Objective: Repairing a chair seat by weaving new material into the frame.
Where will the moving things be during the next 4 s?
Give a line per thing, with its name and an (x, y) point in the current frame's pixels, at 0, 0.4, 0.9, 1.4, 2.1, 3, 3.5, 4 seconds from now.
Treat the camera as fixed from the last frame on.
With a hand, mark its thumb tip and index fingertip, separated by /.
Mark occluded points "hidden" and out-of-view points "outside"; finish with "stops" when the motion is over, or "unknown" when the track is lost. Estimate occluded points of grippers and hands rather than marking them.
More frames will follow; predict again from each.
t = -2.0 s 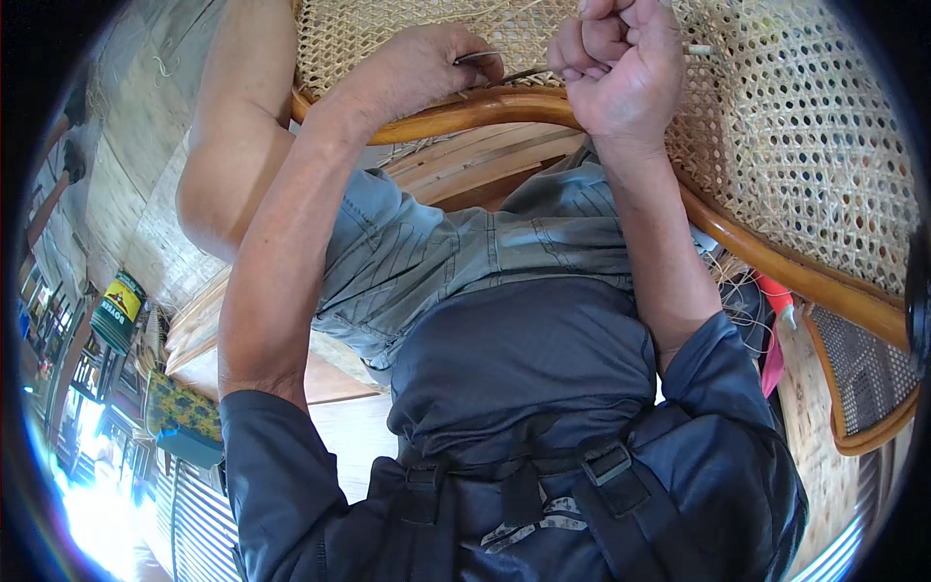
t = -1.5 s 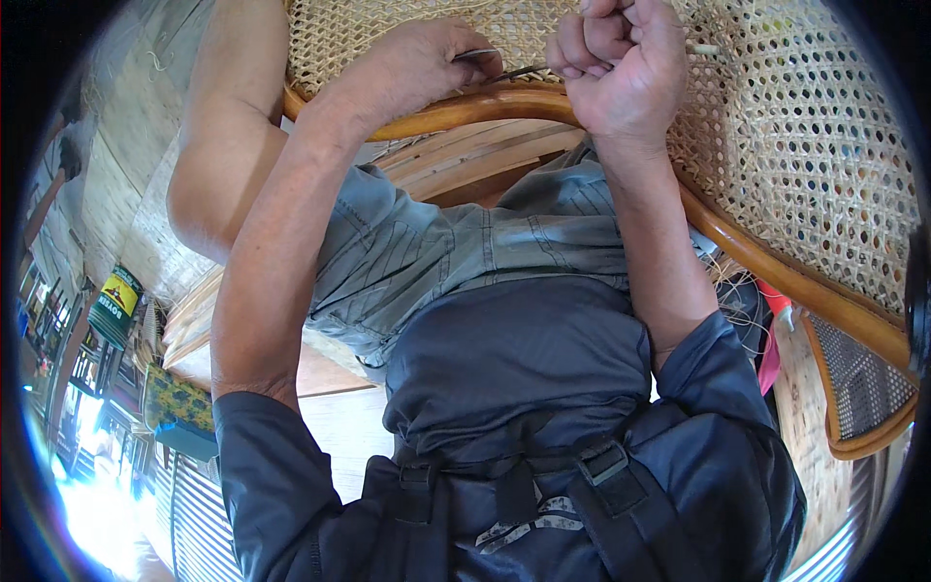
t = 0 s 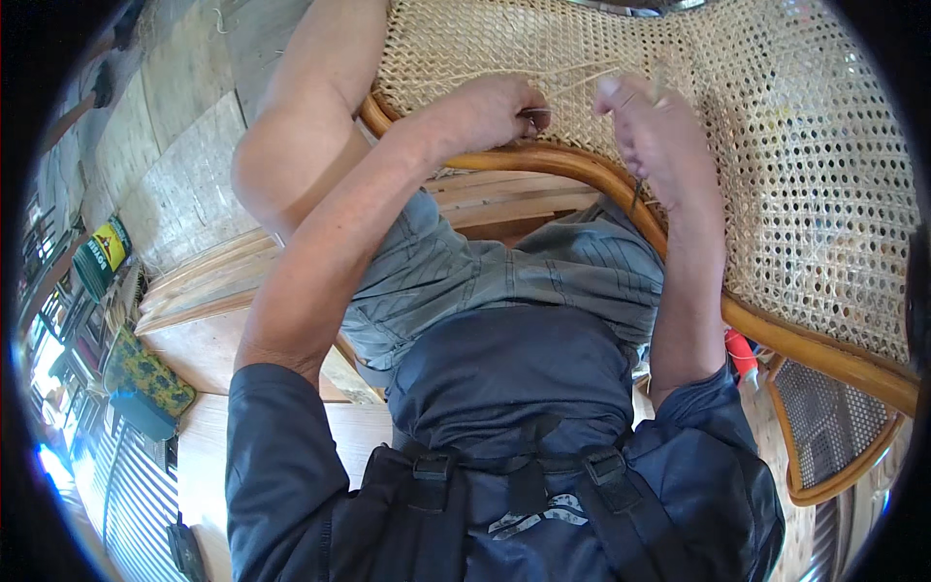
awl with pale wooden handle: (649, 138) (641, 162) (642, 175) (651, 176) (653, 164) (653, 165) (642, 160) (649, 142)
small metal clipper tool: (532, 112) (525, 94) (518, 103) (531, 108) (523, 120) (534, 132) (531, 138) (498, 90)
left hand: (529, 126)/(535, 120) (528, 110)/(536, 102) (517, 124)/(522, 116) (533, 126)/(527, 107) (523, 131)/(529, 123) (523, 133)/(535, 125) (525, 133)/(532, 118) (522, 113)/(495, 100)
right hand: (619, 74)/(604, 103) (627, 121)/(613, 135) (638, 123)/(621, 134) (655, 122)/(630, 123) (723, 111)/(675, 110) (720, 117)/(675, 117) (707, 130)/(653, 128) (755, 107)/(708, 109)

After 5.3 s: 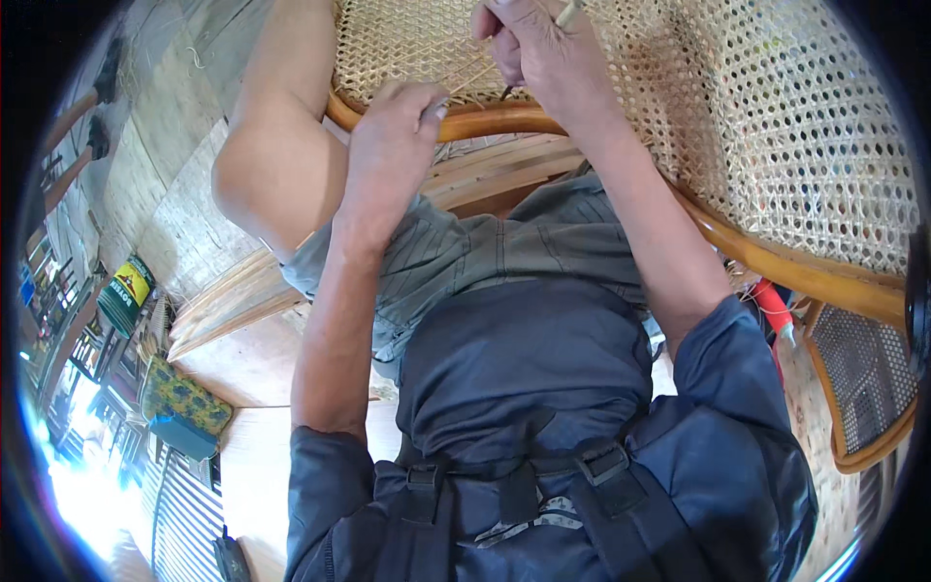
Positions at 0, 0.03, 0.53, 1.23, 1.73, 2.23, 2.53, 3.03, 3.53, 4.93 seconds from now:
awl with pale wooden handle: (538, 52) (538, 56) (559, 54) (506, 53) (541, 85) outside (607, 58) (538, 79) (511, 124) (516, 75)
small metal clipper tool: (438, 111) (441, 108) (467, 86) (332, 64) (389, 98) (478, 98) (468, 102) (483, 96) (487, 97) (478, 93)
left hand: (437, 113)/(435, 99) (442, 111)/(439, 97) (472, 92)/(472, 83) (371, 45)/(387, 44) (410, 79)/(422, 83) (479, 108)/(483, 100) (476, 111)/(478, 101) (473, 103)/(472, 91) stops
right hand: outside/(490, 36) outside/(492, 34) outside (447, 30)/(450, 72) (479, 52)/(464, 81) unknown

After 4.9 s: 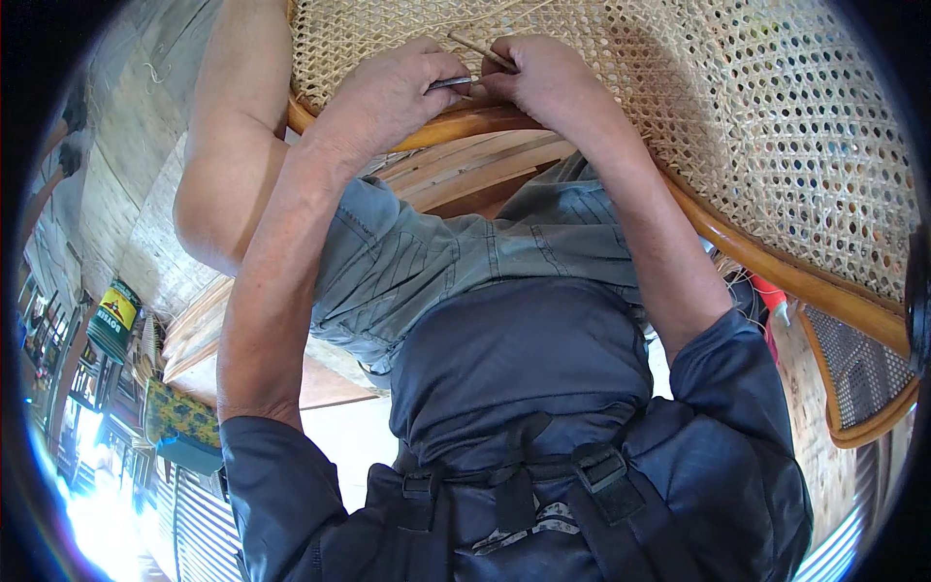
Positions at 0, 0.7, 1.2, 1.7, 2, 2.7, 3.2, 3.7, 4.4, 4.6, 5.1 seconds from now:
awl with pale wooden handle: (495, 58) (485, 59) (488, 55) (471, 53) (596, 31) (508, 63) (481, 68) hidden hidden hidden hidden
small metal clipper tool: (452, 81) (454, 77) (439, 64) (422, 63) hidden hidden hidden (394, 48) (405, 65) (471, 95) (552, 77)
thin rattan strand: (495, 15) (495, 15) (495, 15) (495, 15) (495, 15) (495, 15) (495, 15) (495, 15) (471, 19) (493, 4) (473, 15)
left hand: (445, 94)/(452, 76) (444, 90)/(452, 70) (450, 87)/(426, 71) (436, 85)/(406, 78) (456, 98)/(419, 77) (446, 97)/(411, 76) (445, 90)/(431, 80) (430, 63)/(419, 75) (414, 70)/(400, 67) (470, 92)/(457, 87) (523, 81)/(526, 58)
right hand: (485, 84)/(491, 74) (486, 82)/(494, 70) (483, 85)/(489, 74) (480, 83)/(490, 72) outside outside/(500, 22) outside/(481, 10) (677, 270)/(677, 277) (529, 29)/(511, 14) outside (551, 7)/outside

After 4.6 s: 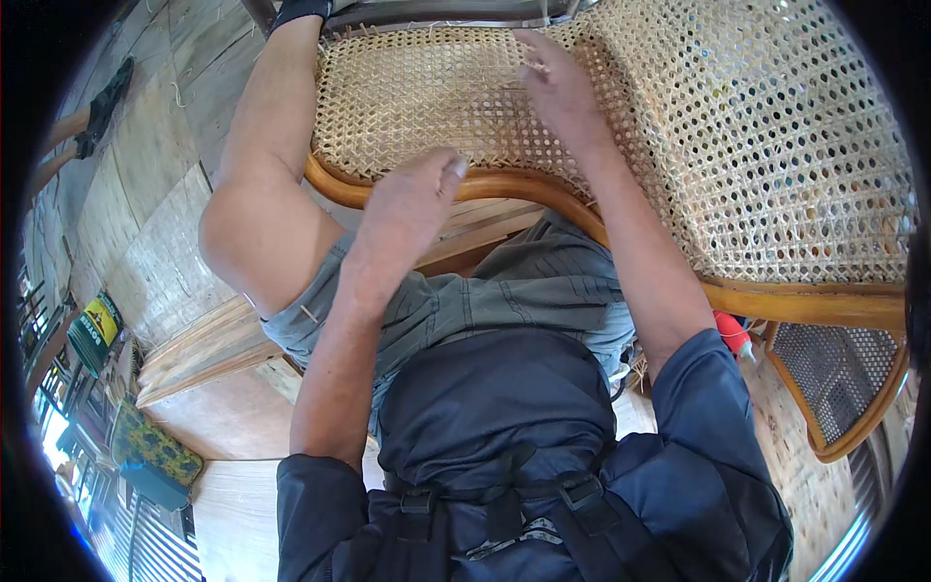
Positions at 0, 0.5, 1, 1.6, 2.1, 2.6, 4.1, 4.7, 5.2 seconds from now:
small metal clipper tool: (457, 167) (523, 154) (549, 219) (530, 143) (515, 94) hidden hidden hidden hidden
thin rattan strand: (480, 90) (464, 98) (511, 79) (530, 79) (536, 74) (544, 70) (506, 89) (535, 82) (526, 84)
left hand: (457, 164)/(446, 159) (499, 156)/(503, 137) (541, 227)/(531, 217) (495, 112)/(484, 121) (503, 92)/(498, 96) (509, 77)/(510, 78) (484, 85)/(467, 85) (512, 84)/(502, 84) (502, 91)/(490, 91)
right hand: (523, 72)/(513, 49) (527, 91)/(519, 79) (520, 53)/(519, 48) (557, 81)/(556, 73) (564, 82)/(562, 78) (566, 79)/(561, 77) (520, 91)/(525, 84) (547, 86)/(549, 86) (547, 78)/(551, 70)

